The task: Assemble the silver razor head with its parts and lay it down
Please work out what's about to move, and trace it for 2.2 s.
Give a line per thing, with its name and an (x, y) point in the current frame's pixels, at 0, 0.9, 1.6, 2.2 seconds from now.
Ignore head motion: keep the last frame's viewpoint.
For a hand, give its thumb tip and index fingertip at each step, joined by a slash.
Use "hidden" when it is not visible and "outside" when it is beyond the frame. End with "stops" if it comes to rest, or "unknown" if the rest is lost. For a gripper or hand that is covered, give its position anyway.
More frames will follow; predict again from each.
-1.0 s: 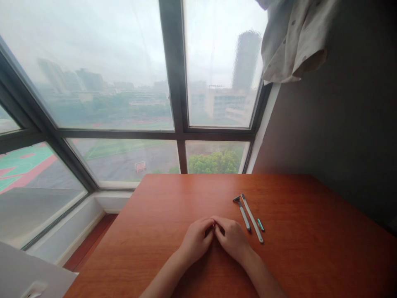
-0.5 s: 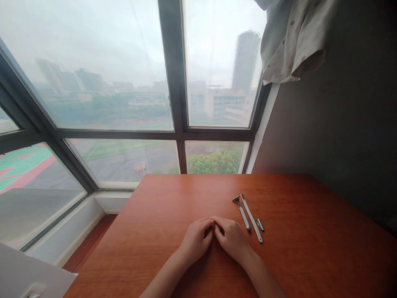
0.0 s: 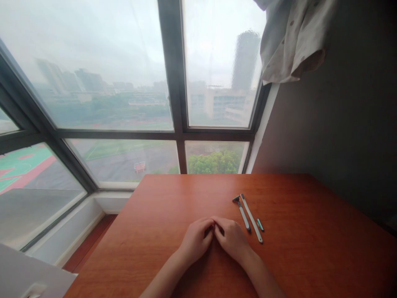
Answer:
right hand: (216, 226)/(209, 224) (216, 226)/(208, 224) (220, 222)/(213, 219) (254, 215)/(254, 216)

